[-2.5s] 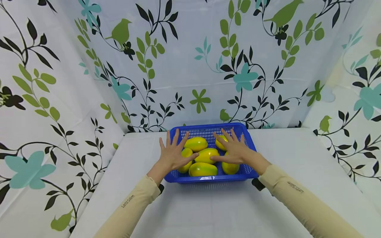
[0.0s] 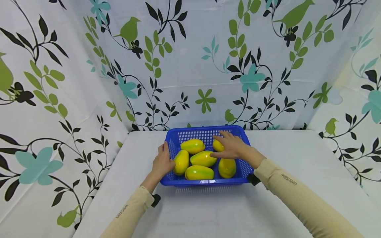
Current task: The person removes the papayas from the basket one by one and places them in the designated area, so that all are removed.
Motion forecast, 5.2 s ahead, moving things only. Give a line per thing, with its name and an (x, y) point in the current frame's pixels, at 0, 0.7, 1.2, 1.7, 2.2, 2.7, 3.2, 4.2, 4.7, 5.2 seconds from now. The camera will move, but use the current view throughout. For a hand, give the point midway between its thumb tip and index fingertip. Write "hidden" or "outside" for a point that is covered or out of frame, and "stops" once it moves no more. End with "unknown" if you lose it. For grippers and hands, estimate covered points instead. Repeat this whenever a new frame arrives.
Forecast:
yellow-green papaya: (219, 145) (219, 144) (217, 146) (216, 141) (227, 129) (249, 124) (254, 136) (258, 149) (262, 147) (262, 147)
right hand: (209, 145) (213, 144) (215, 146) (214, 141) (224, 129) (246, 124) (251, 136) (250, 144) (243, 133) (221, 135)

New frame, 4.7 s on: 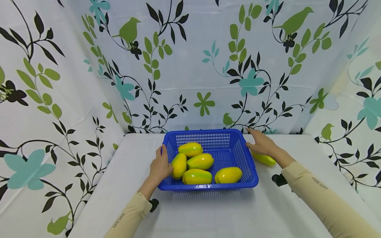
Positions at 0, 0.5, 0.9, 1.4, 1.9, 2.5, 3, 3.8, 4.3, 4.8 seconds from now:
yellow-green papaya: (229, 175) (229, 175) (229, 175) (229, 175) (229, 175) (225, 176) (224, 175) (231, 156) (243, 151) (255, 150)
right hand: (242, 137) (220, 139) (213, 146) (209, 155) (212, 169) (216, 177) (214, 175) (224, 156) (235, 151) (248, 149)

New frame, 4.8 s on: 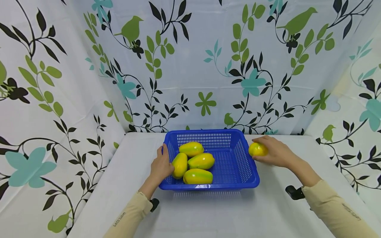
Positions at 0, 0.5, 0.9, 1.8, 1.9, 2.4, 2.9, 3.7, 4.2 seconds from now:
yellow-green papaya: (258, 150) (267, 159) (269, 166) stops
right hand: (249, 149) (258, 158) (259, 164) (257, 163) (257, 162) (248, 150) (230, 142) (200, 149) (193, 150)

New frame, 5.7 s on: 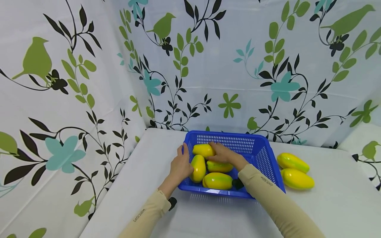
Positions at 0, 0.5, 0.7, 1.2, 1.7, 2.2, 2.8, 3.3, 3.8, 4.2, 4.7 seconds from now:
yellow-green papaya: (204, 151) (208, 150) (211, 150) (230, 147) (253, 144) (270, 145) (290, 150) (303, 155) (314, 158) (321, 164) (325, 175)
right hand: (204, 151) (207, 149) (211, 149) (229, 146) (252, 143) (269, 143) (288, 148) (301, 155) (313, 159) (321, 164) (324, 174)

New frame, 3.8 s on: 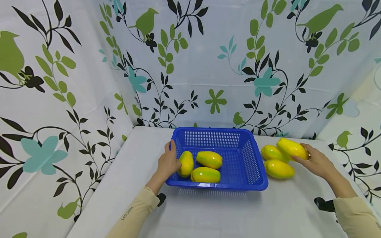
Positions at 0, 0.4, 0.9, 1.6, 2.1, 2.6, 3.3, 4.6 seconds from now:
yellow-green papaya: (292, 149) (298, 154) (302, 164) (299, 165) (298, 168) stops
right hand: (293, 150) (300, 155) (303, 164) (300, 162) (289, 154) (272, 148) (244, 142) (211, 140)

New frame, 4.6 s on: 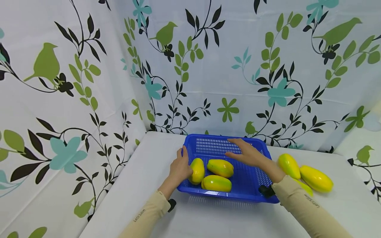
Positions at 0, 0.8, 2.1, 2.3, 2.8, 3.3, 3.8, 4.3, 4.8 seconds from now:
yellow-green papaya: (220, 168) (220, 168) (230, 161) (235, 161) (247, 159) (265, 161) (287, 167) (301, 179) (313, 185)
right hand: (223, 147) (212, 158) (222, 159) (227, 158) (239, 155) (258, 156) (280, 162) (292, 174) (305, 179)

